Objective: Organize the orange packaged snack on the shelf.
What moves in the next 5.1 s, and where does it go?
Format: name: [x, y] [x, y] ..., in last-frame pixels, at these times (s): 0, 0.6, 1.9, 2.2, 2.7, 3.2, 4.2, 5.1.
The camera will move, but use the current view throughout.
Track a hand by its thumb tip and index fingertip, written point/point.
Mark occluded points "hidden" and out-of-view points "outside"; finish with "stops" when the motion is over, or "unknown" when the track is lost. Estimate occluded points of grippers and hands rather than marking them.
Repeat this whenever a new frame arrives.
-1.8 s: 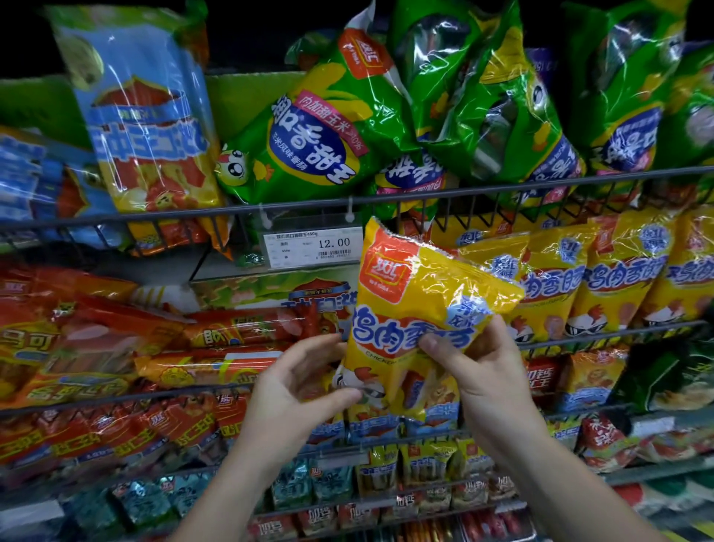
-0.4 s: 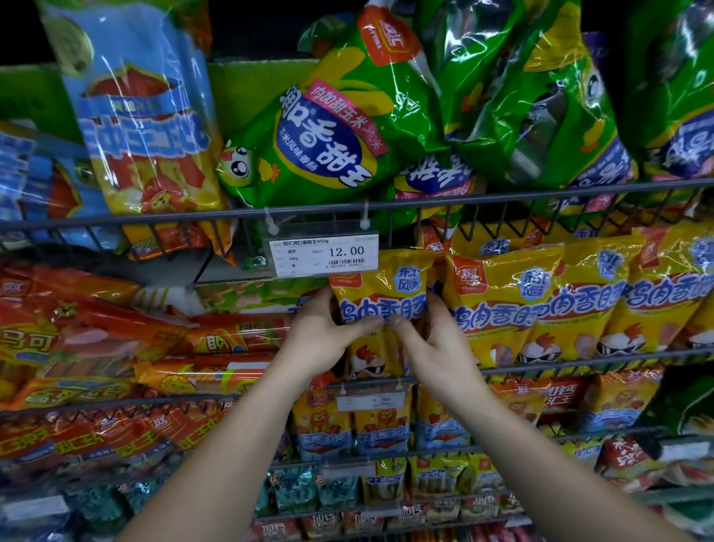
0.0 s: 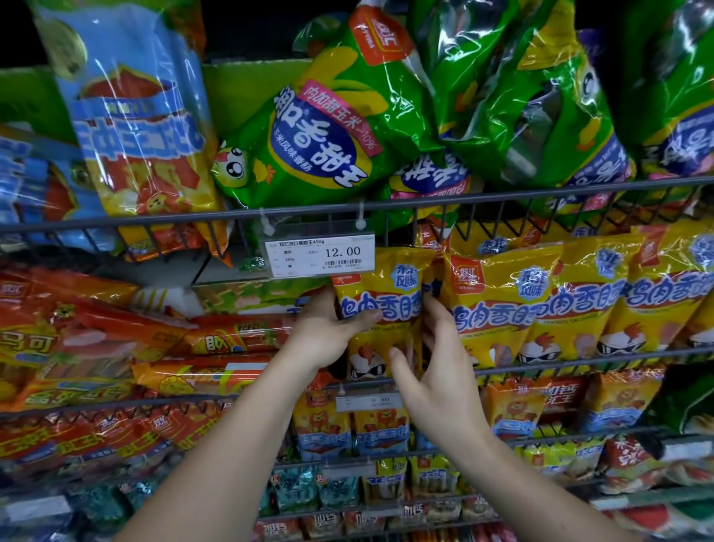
orange sausage pack: [203, 374] [203, 374] [252, 378] [243, 379] [241, 369] [210, 346] [121, 342] [126, 345]
orange sausage pack: [238, 334] [238, 334] [238, 334] [238, 334] [238, 334] [232, 340] [220, 352] [248, 350]
left hand: [379, 311]/[369, 295] [377, 301]/[369, 301] [234, 402]/[233, 346] [238, 390]/[235, 340] [232, 384]/[226, 340] [193, 372]/[175, 343] [144, 366]/[114, 336] [141, 374]/[126, 340]
right hand: [390, 347]/[421, 294] [391, 377]/[381, 314] [312, 386]/[321, 342] [299, 389]/[307, 343] [282, 363]/[297, 327] [273, 359]/[294, 322] [236, 356]/[257, 333] [240, 353]/[255, 316]

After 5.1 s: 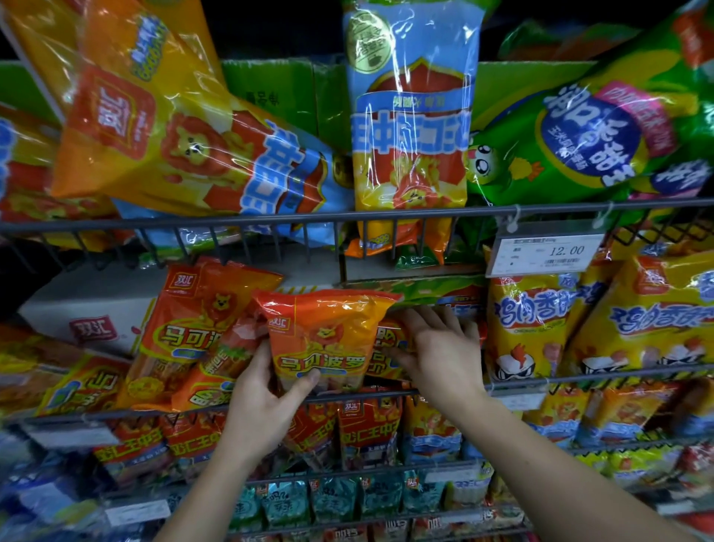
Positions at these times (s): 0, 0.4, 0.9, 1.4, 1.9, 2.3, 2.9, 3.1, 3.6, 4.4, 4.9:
orange sausage pack: [324, 341] [325, 339] [335, 330] [337, 329] [363, 323] [360, 325] [350, 318] stops
orange sausage pack: [402, 349] [410, 321] [432, 315] [439, 318] stops
orange sausage pack: [190, 330] [190, 330] [190, 330] [190, 330] [190, 330] [190, 330] [190, 330] [190, 330] [190, 330] [213, 318] [193, 323]
left hand: [319, 371]/[302, 336] [321, 366]/[304, 330] [333, 357]/[315, 327] [336, 355]/[316, 324] [357, 347]/[349, 331] [364, 353]/[325, 347] [259, 363]/[254, 385] [202, 371]/[202, 390] [174, 370]/[143, 350] [184, 353]/[159, 330] [156, 366]/[147, 344]
right hand: [385, 352]/[395, 315] [414, 330]/[439, 305] [441, 316]/[464, 297] [454, 319]/[467, 313] [455, 322]/[478, 313] [451, 351]/[481, 326] [366, 372]/[378, 340] [313, 379]/[325, 344] [255, 392]/[253, 354] [254, 377]/[241, 362] [249, 390]/[218, 353]

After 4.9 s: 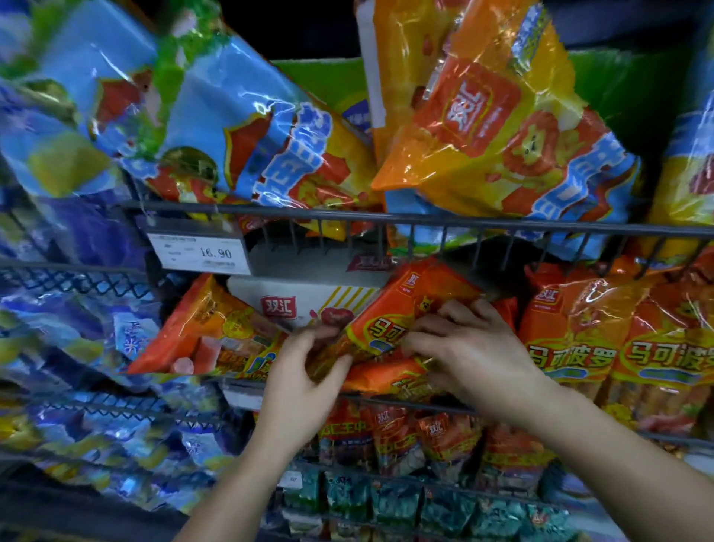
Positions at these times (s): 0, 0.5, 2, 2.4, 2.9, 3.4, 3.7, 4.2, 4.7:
orange sausage pack: [396, 318] [361, 342] [464, 336] [506, 333] [463, 339] [457, 338] stops
orange sausage pack: [396, 377] [396, 377] hidden [379, 354] [374, 346] [390, 343] [391, 340] [384, 338] [389, 347]
left hand: [349, 353]/[341, 331] [342, 362]/[309, 316] [430, 348]/[428, 313] [411, 358]/[396, 315] [392, 356]/[394, 316] [435, 343]/[421, 317] [432, 338]/[419, 319] [422, 345]/[403, 307] [403, 362]/[402, 319]
right hand: [429, 393]/[408, 351] [402, 344]/[414, 317] [470, 368]/[479, 333] [507, 367]/[518, 338] [467, 353]/[489, 354] [461, 358]/[484, 342] [459, 358]/[491, 336] [483, 365]/[524, 325] [431, 368]/[450, 325]

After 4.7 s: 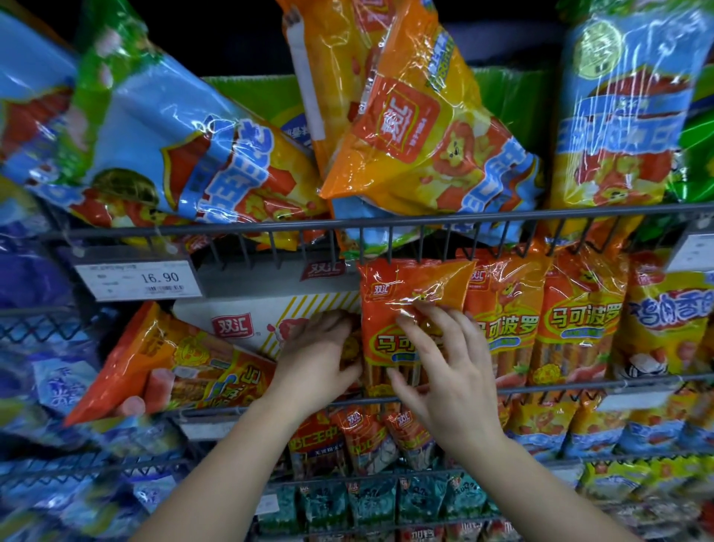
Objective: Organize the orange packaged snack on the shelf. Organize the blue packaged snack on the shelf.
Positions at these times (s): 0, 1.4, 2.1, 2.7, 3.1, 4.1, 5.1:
orange sausage pack: [350, 349] [334, 330] [329, 326] [321, 325] [314, 324] [311, 313] [311, 313]
orange sausage pack: [173, 371] [173, 371] [173, 371] [173, 371] [173, 371] [211, 356] [215, 358]
left hand: [366, 360]/[360, 319] [325, 357]/[300, 318] [321, 360]/[303, 323] [326, 353]/[310, 324] [327, 350]/[315, 324] [139, 390]/[137, 389] [137, 421]/[117, 387]
right hand: [392, 360]/[405, 317] [393, 357]/[416, 311] [394, 353]/[416, 304] [391, 348]/[411, 302] [395, 339]/[407, 293] [244, 387]/[250, 325] [165, 393]/[185, 343]

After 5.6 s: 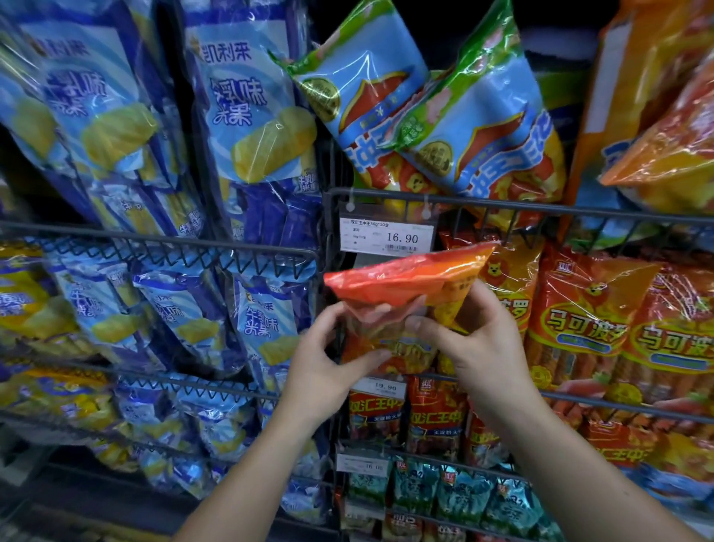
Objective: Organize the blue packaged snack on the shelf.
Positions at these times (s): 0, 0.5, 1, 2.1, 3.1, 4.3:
orange sausage pack: [404, 311] [440, 346] [467, 402] [479, 374] [410, 293] [395, 297]
left hand: [391, 350]/[371, 305] [423, 387]/[401, 342] [480, 422]/[459, 352] [490, 349]/[411, 260] [386, 330]/[378, 284] [382, 312]/[369, 286]
right hand: [407, 325]/[423, 292] [498, 338]/[505, 301] [565, 360]/[568, 291] [515, 396]/[507, 346] [409, 322]/[422, 302] [416, 319]/[435, 288]

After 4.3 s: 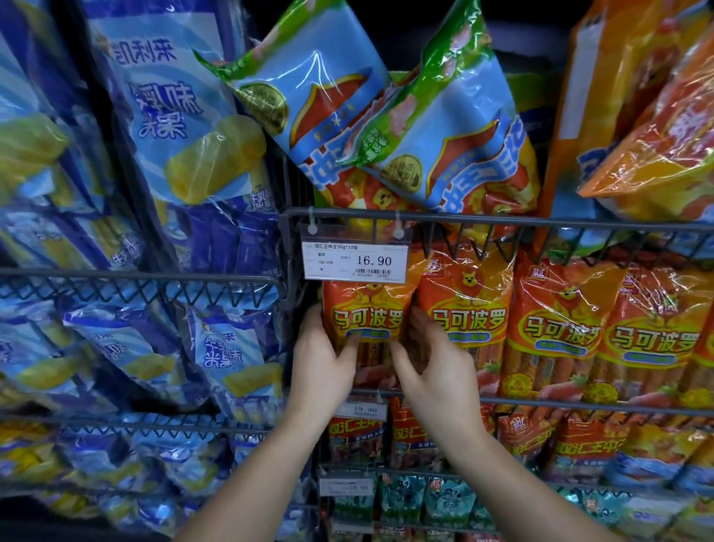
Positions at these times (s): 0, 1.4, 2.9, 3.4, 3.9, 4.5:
blue and orange lion sausage bag: [318, 106] [318, 106] [380, 44] outside outside outside
blue and orange lion sausage bag: [452, 140] [452, 140] [509, 118] [520, 99] [512, 129] [512, 129]
left hand: [356, 331]/[340, 305] [318, 180]/[274, 130] [381, 78]/[344, 13] unknown
right hand: [392, 340]/[410, 304] [449, 169]/[477, 91] [464, 115]/[519, 45] [472, 74]/[518, 26] outside outside

